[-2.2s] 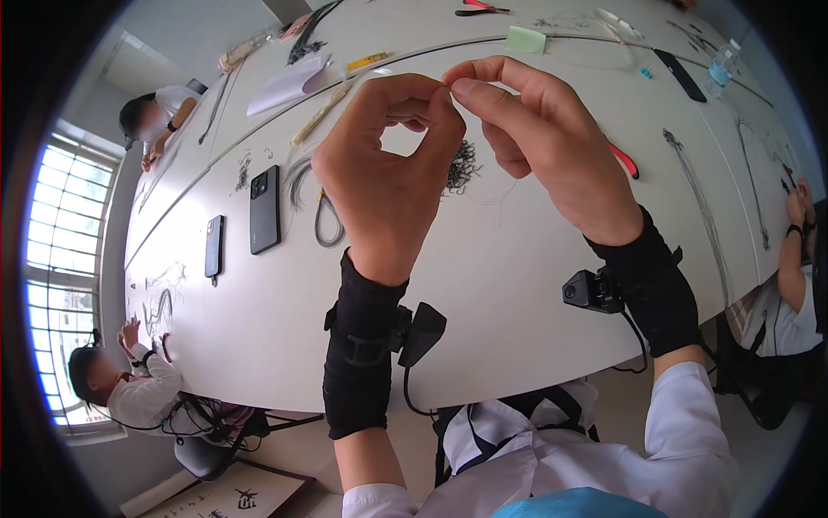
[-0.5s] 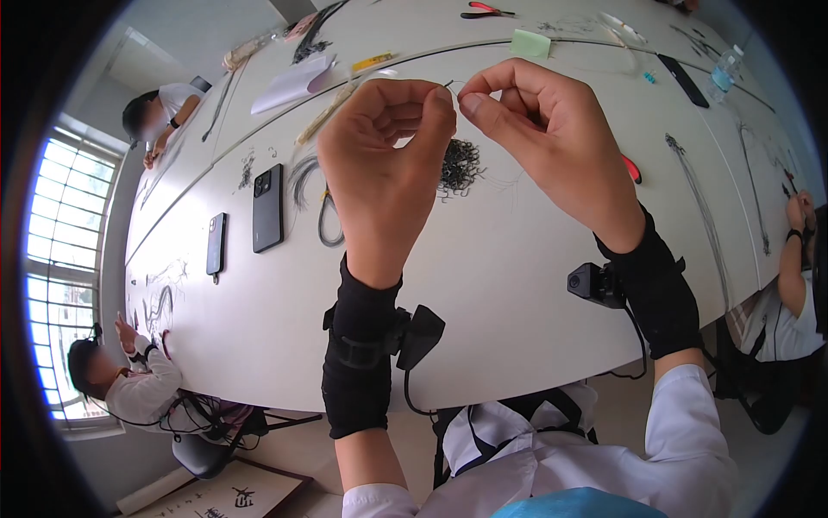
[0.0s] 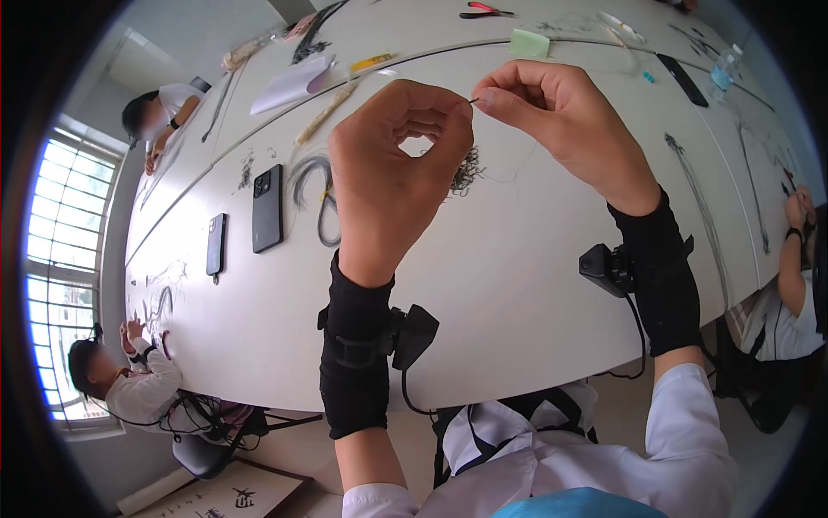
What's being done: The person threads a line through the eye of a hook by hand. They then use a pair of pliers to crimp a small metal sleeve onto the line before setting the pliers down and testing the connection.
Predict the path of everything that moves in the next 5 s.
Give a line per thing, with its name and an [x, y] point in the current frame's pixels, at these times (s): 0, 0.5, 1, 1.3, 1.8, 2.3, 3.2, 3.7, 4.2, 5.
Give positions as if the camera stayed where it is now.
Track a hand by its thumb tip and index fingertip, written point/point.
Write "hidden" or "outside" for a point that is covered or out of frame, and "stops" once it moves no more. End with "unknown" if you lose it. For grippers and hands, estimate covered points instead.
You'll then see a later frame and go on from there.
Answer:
small black fishing hook: [474, 101] [493, 121] [464, 89] [451, 82] [443, 79] [466, 87] [459, 94] [470, 98] [468, 100] [465, 93]
thin fishing line: [507, 175] [519, 173] [518, 180] [517, 185] [516, 194] [523, 184] [526, 185] [534, 187] [541, 184] [533, 187]
left hand: [463, 117]/[457, 111] [477, 134]/[477, 123] [457, 103]/[449, 95] [441, 93]/[441, 92] [428, 93]/[437, 86] [445, 95]/[457, 92] [443, 99]/[456, 99] [457, 102]/[466, 90] [453, 97]/[464, 99] [441, 94]/[464, 88]
right hand: [483, 96]/[480, 99] [483, 96]/[483, 98] [481, 117]/[460, 110] [469, 113]/[438, 111] [457, 98]/[450, 109] [474, 91]/[470, 107] [472, 102]/[468, 120] [483, 92]/[479, 112] [478, 100]/[475, 117] [474, 103]/[469, 104]

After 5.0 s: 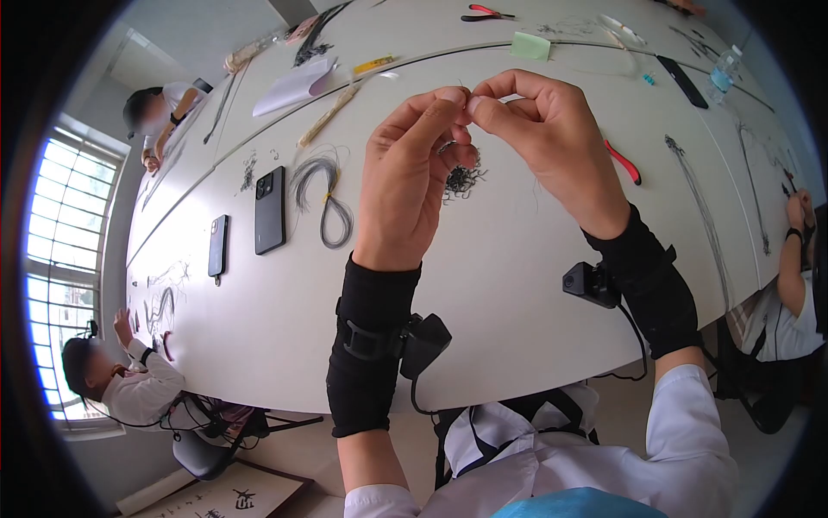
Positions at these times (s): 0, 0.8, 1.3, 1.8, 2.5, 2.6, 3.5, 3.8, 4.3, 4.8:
red-handled pliers: [617, 155] [617, 155] [617, 155] [617, 155] [617, 155] [617, 155] [601, 149] [602, 147] [554, 120] [538, 135]
small black fishing hook: [468, 98] [467, 108] [463, 106] [454, 105] [456, 105] [456, 106] [458, 110] [466, 114] stops
thin fishing line: [534, 190] [542, 194] [533, 188] hidden hidden hidden [476, 136] [492, 151] [489, 161] [488, 160]
left hand: [445, 99]/[467, 93] [445, 94]/[462, 97] [429, 91]/[449, 97] [434, 92]/[455, 101] [437, 97]/[455, 100] [437, 94]/[450, 104] [446, 102]/[450, 110] [456, 103]/[456, 109] [460, 110]/[456, 111] [460, 111]/[459, 112]
right hand: [477, 108]/[472, 109] [476, 114]/[477, 114] [472, 105]/[470, 118] [468, 114]/[472, 113] [470, 108]/[471, 113] [471, 107]/[474, 115] [601, 185]/[622, 150] [599, 175]/[624, 157] [558, 143]/[567, 129] [525, 157]/[550, 136]

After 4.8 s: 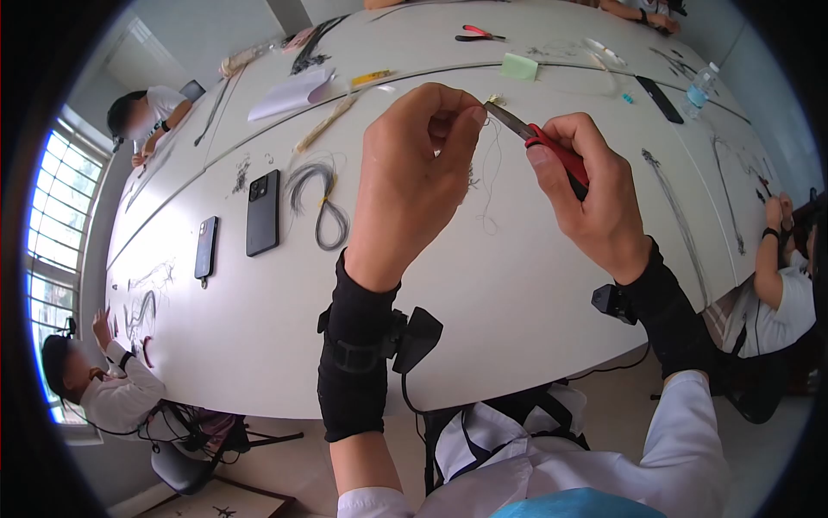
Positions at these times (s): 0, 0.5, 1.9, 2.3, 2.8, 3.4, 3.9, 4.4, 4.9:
red-handled pliers: [538, 139] [674, 65] [622, 113] [494, 133] [509, 131] [510, 63] [528, 70] [514, 87] [527, 73]
small black fishing hook: [485, 119] [485, 138] [425, 109] [441, 104] [451, 114] [474, 103] [499, 102] [500, 120] [495, 112]
thin fishing line: [497, 158] [506, 163] [505, 184] [463, 126] [475, 139] [495, 156] [524, 171] [507, 182] [520, 173]
left hand: [477, 113]/[473, 116] [483, 130]/[474, 134] [418, 99]/[420, 108] [433, 93]/[432, 98] [444, 101]/[446, 106] [458, 91]/[470, 96] [475, 103]/[476, 77] [474, 128]/[479, 113] [476, 127]/[479, 112]
right hand: [529, 155]/[547, 140] [678, 74]/[665, 84] [645, 108]/[607, 122] [507, 128]/[478, 169] [520, 124]/[497, 168] [485, 109]/[494, 74] [523, 100]/[496, 91] [525, 115]/[483, 110] [521, 110]/[493, 83]

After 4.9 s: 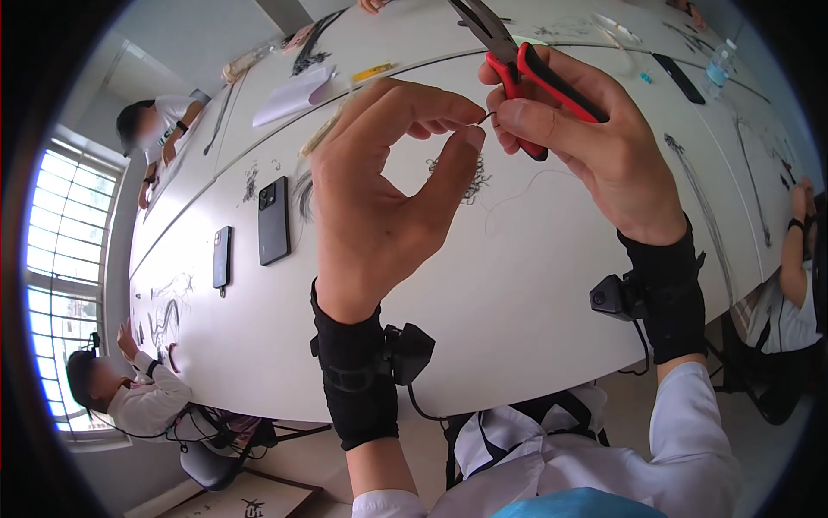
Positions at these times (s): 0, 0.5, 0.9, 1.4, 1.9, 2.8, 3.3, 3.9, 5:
red-handled pliers: [520, 67] [514, 70] [486, 90] [470, 106] [469, 111] [460, 115] [497, 78] [514, 76] [535, 59]
small black fishing hook: [486, 118] [485, 117] [424, 88] [403, 80] [406, 82] [398, 83] [468, 97] [491, 111] [493, 104]
thin fishing line: [520, 190] [523, 188] [500, 195] [497, 194] [499, 192] [492, 193] [504, 187] [507, 192] [511, 165]
left hand: [466, 138]/[467, 120] [466, 133]/[462, 123] [411, 108]/[402, 107] [398, 102]/[382, 109] [404, 103]/[386, 110] [400, 108]/[379, 111] [439, 102]/[440, 90] [453, 111]/[456, 88] [475, 104]/[481, 106]
right hand: [516, 116]/[483, 81] [503, 114]/[487, 78] [497, 105]/[485, 109] [483, 116]/[482, 129] [476, 122]/[481, 133] [462, 131]/[470, 137] [523, 69]/[477, 99] [528, 109]/[484, 101] [512, 106]/[504, 66]

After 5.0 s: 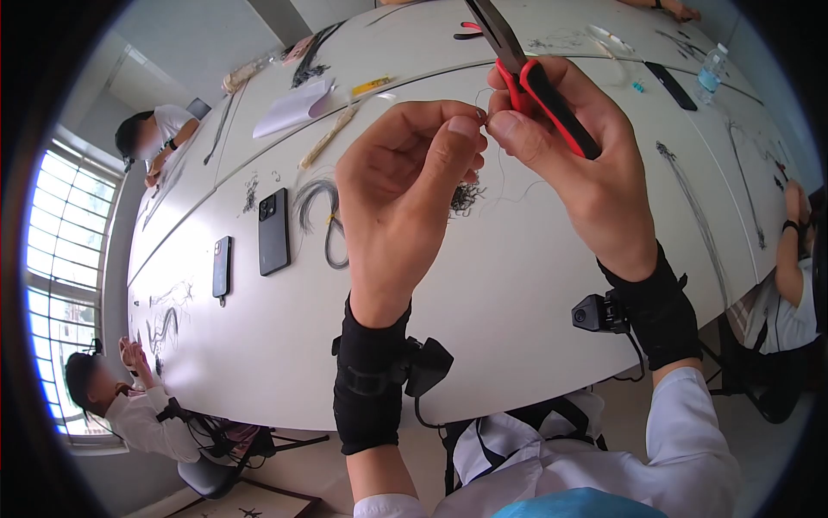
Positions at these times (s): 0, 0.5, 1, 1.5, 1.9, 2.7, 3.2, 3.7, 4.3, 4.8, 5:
red-handled pliers: [524, 78] [498, 107] [475, 123] [487, 96] [504, 87] [509, 86] [509, 86] [501, 96] [490, 112] [507, 88] [513, 83]
small black fishing hook: [485, 122] [422, 99] [419, 100] [447, 112] [478, 120] [483, 124] [486, 123] [496, 128] [487, 131] stops
thin fishing line: [502, 179] [486, 198] [491, 198] [488, 194] hidden hidden hidden hidden hidden [449, 87] [452, 86]
left hand: [468, 122]/[474, 123] [408, 107]/[407, 106] [411, 109]/[407, 110] [434, 111]/[438, 114] [455, 123]/[480, 128] [455, 124]/[486, 129] [459, 121]/[484, 131] [459, 132]/[444, 87] [450, 147]/[451, 134] [464, 149]/[462, 135] [466, 152]/[464, 133]
right hand: [502, 124]/[495, 85] [520, 115]/[504, 131] [484, 131]/[485, 144] [477, 123]/[474, 124] [511, 117]/[477, 110] [515, 118]/[471, 98] [513, 117]/[471, 99] [526, 114]/[477, 119] [517, 122]/[473, 138] [501, 137]/[480, 102] [501, 134]/[482, 97]

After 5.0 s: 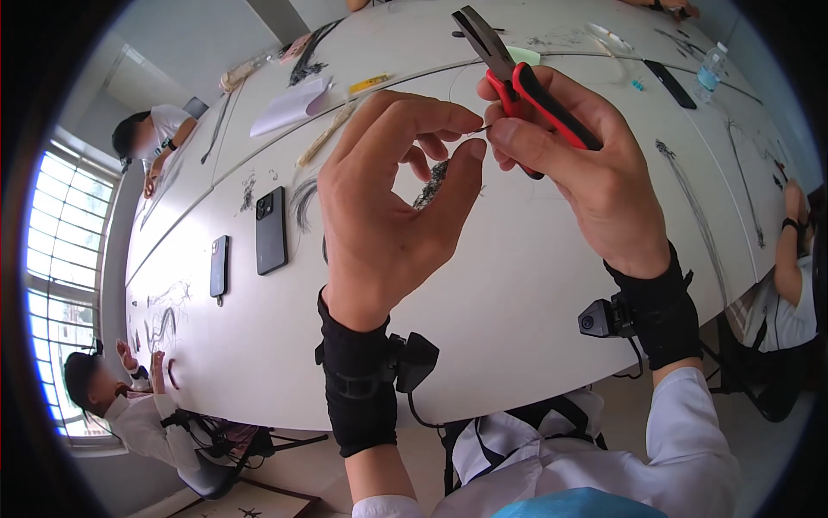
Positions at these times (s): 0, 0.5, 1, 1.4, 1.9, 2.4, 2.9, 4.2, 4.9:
red-handled pliers: [515, 79] [512, 86] [510, 91] [507, 93] [506, 92] [498, 97] stops
right hand: [504, 130]/[483, 93] [500, 135]/[481, 97] [499, 134]/[480, 105] [499, 138]/[477, 108] [497, 135]/[476, 107] [502, 139]/[471, 115] [506, 140]/[472, 120] stops

